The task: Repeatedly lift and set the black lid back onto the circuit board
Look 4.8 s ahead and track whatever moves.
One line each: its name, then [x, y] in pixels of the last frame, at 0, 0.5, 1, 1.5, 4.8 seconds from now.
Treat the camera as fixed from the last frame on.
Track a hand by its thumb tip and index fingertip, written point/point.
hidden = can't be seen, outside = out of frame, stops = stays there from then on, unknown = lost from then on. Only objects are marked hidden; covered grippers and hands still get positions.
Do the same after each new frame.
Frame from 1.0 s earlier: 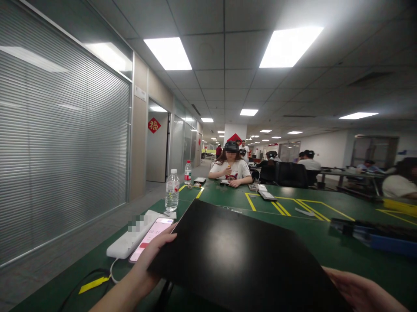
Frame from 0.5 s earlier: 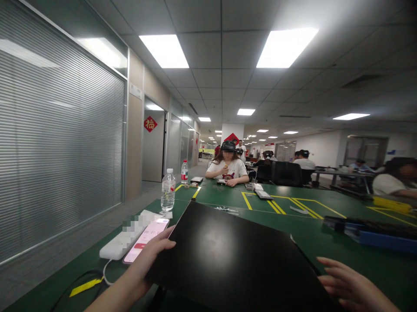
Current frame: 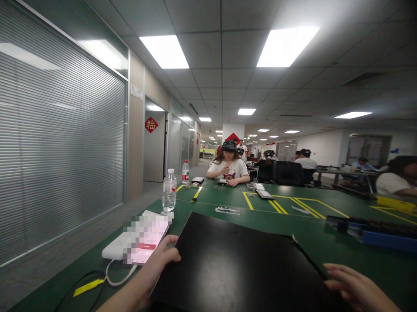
left hand: [181, 256]/[183, 242] [182, 260]/[182, 247] [193, 253]/[185, 248] [194, 257]/[195, 242] [183, 268]/[187, 251]

